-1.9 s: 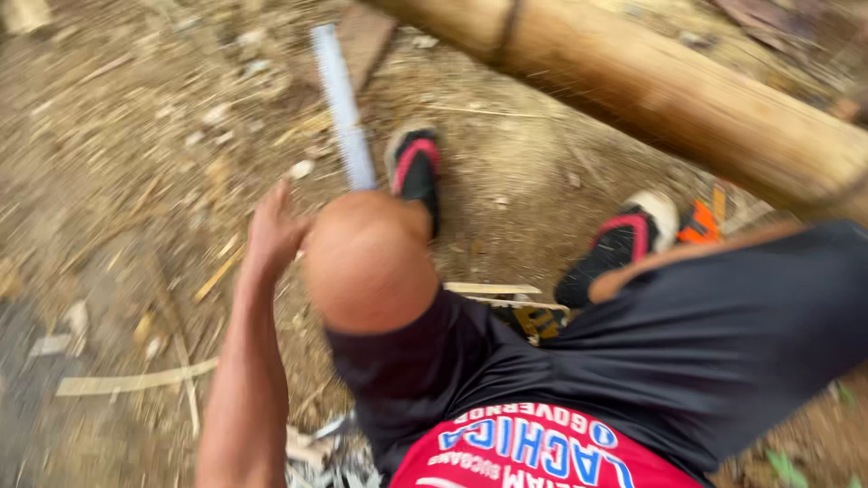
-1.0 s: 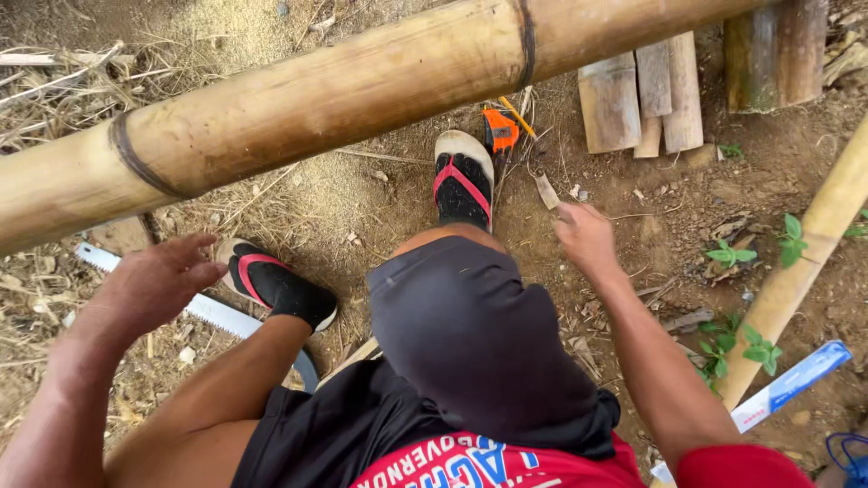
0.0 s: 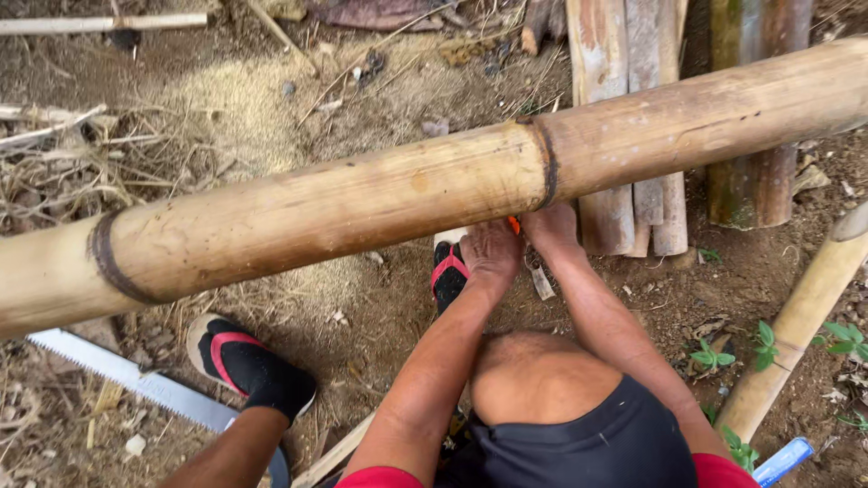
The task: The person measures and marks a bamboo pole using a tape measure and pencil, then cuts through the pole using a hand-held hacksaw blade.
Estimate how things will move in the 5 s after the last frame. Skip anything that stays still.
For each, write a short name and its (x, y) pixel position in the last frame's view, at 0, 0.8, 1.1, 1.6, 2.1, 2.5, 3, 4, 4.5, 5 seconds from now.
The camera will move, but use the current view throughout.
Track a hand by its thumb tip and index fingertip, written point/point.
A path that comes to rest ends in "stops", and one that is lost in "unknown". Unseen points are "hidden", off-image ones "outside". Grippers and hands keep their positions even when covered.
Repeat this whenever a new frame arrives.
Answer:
orange tape measure: (514, 225) (474, 297) (491, 295) (147, 278) (283, 287) (280, 294) (250, 288) (187, 276) outside hidden
yellow pencil: (533, 245) (565, 252) (559, 244) outside outside (833, 213) (819, 124) (777, 107) hidden hidden
left hand: (520, 231)/(499, 213) (479, 260)/(484, 236) (487, 246)/(476, 207) (164, 251)/(172, 231) (266, 227)/(267, 226) (269, 236)/(266, 226) (306, 205)/(303, 204) (219, 210)/(231, 197) (116, 224)/(125, 217) (138, 211)/(140, 211)
right hand: (525, 195)/(526, 196) (539, 253)/(529, 242) (495, 224)/(498, 214) (852, 131)/(842, 137) (779, 184)/(778, 182) (699, 165)/(682, 177) (729, 87)/(717, 102) (721, 76)/(711, 90) unknown

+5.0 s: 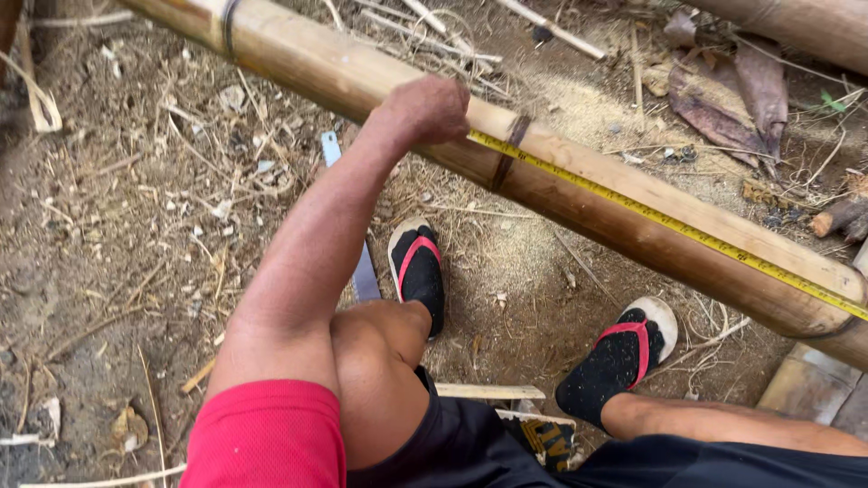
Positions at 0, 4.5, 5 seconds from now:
left hand: (457, 118)/(451, 119) (388, 106)/(375, 97) unknown
right hand: (793, 292)/(797, 285) (742, 219)/(725, 229) (543, 132)/(528, 140)

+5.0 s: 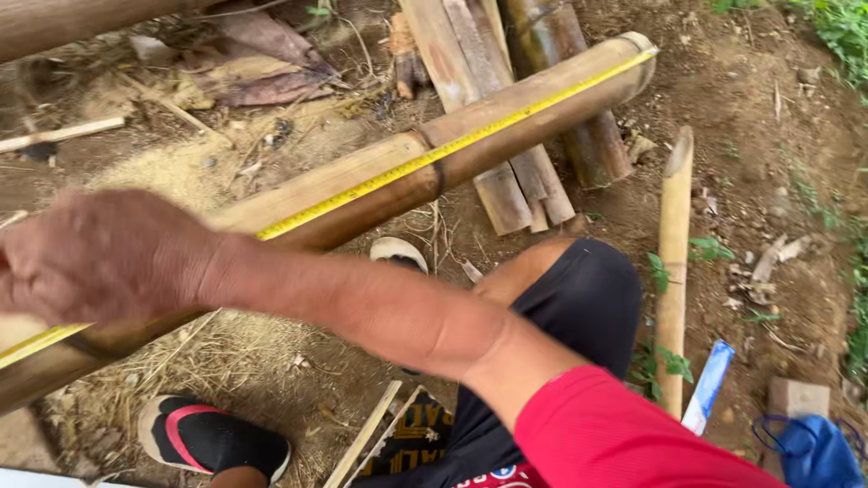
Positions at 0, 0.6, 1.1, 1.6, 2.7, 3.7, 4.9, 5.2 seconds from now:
orange tape measure: hidden hidden hidden hidden hidden hidden (35, 387) (112, 388)
yellow pencil: hidden (171, 260) (126, 329) (82, 335) (82, 336) (87, 340) (252, 234) (254, 214)
right hand: outside/(35, 287) (152, 294)/(142, 284) (140, 307)/(139, 301) (104, 308)/(104, 305) (105, 305)/(105, 303) (106, 308)/(108, 307) (214, 214)/(207, 221) (207, 207)/(201, 200)

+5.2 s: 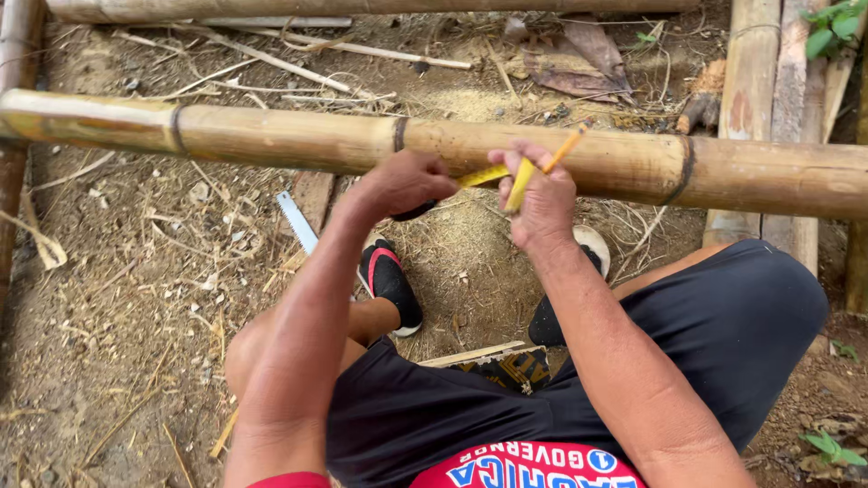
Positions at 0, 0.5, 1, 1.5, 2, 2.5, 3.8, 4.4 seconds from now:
long thick bamboo pole: (448, 149) (448, 149) (448, 149) (448, 149) (448, 149) (448, 149) (442, 179) (518, 158)
orange tape measure: (418, 207) (470, 168) (559, 154) (611, 281) hidden hidden (629, 301) (629, 301)
yellow pencil: (560, 153) (570, 147) (587, 138) hidden hidden hidden (639, 284) (639, 284)
left hand: (454, 189)/(444, 190) (460, 113)/(476, 100) (534, 102)/(553, 116) (381, 187)/(395, 186) (376, 191)/(383, 193) (304, 213)/(337, 207) (285, 201)/(309, 175) (373, 169)/(403, 144)
right hand: (516, 149)/(513, 146) (474, 123)/(472, 130) (542, 160)/(546, 117) (598, 290)/(614, 267) (614, 276)/(647, 268) (705, 224)/(680, 242) (734, 228)/(731, 222) (784, 218)/(793, 217)

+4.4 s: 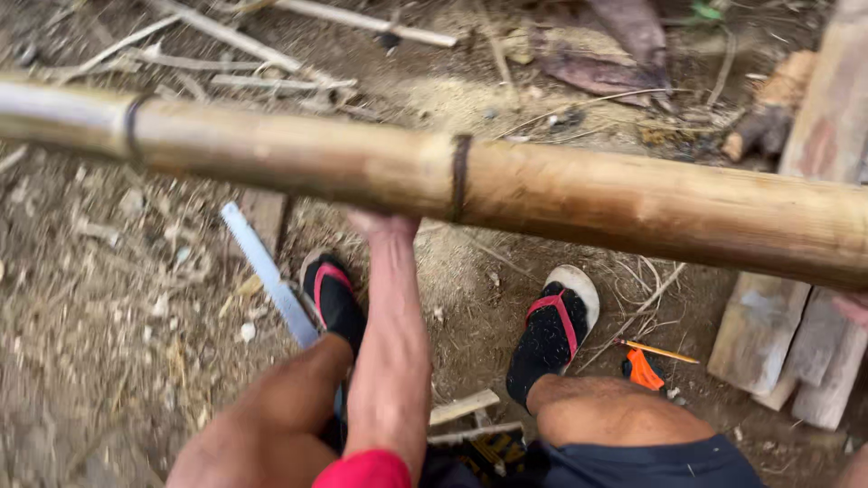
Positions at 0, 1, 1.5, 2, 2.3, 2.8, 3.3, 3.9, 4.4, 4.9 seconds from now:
long thick bamboo pole: (509, 186) (510, 131) (510, 131) (510, 131) (510, 131) (478, 110) (466, 112) (464, 131) (460, 141) (456, 137)
hand saw: (271, 278) (271, 278) (331, 284) (262, 275) (90, 383) (253, 311) (428, 217) (438, 241) (441, 244) (428, 169)
left hand: (328, 186)/(367, 148) (485, 104)/(478, 86) (375, 390)/(358, 371) (318, 377)/(307, 365) outside/(181, 482) (301, 487)/(305, 434) (418, 376)/(412, 334) (413, 426)/(413, 380) (419, 416)/(422, 376) (414, 325)/(423, 293)
right hand: (849, 267)/(857, 253) (471, 179)/(442, 134) (475, 255)/(450, 223) outside (634, 257)/(621, 196) (528, 123)/(526, 90) (469, 103)/(495, 65) (464, 114)/(492, 89) (461, 121)/(485, 96) (458, 114)/(486, 97)

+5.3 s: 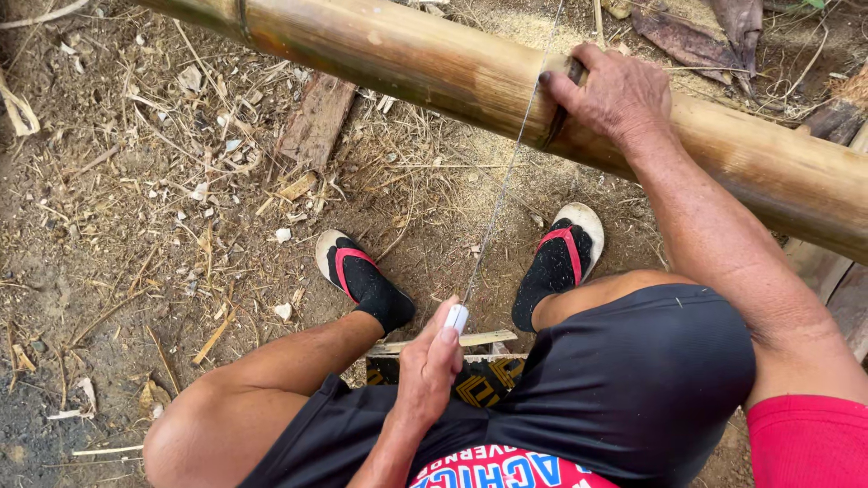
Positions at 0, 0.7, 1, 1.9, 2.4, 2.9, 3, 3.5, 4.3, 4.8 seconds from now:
long thick bamboo pole: (532, 102) (532, 104) (538, 107) (566, 112) (551, 102) (549, 100) (548, 110) (542, 107) (538, 100) (545, 100)
hand saw: (507, 176) (504, 174) (549, 65) (514, 184) (523, 161) (566, 49) (565, 57) (547, 85) (551, 65) (514, 186)
left hand: (451, 328)/(454, 297) (437, 319)/(447, 291) (500, 176)/(513, 201) (444, 330)/(451, 302) (466, 316)/(466, 288) (522, 158)/(524, 153) (519, 165)/(520, 155) (497, 219)/(501, 220) (498, 187)/(505, 200) (456, 334)/(465, 313)
right hand: (552, 79)/(579, 69) (555, 82)/(579, 75) (557, 80)/(584, 71) outside (565, 79)/(590, 72) (563, 78)/(587, 67) (563, 77)/(587, 67) (558, 84)/(585, 76) (549, 82)/(577, 76) (561, 76)/(585, 78)

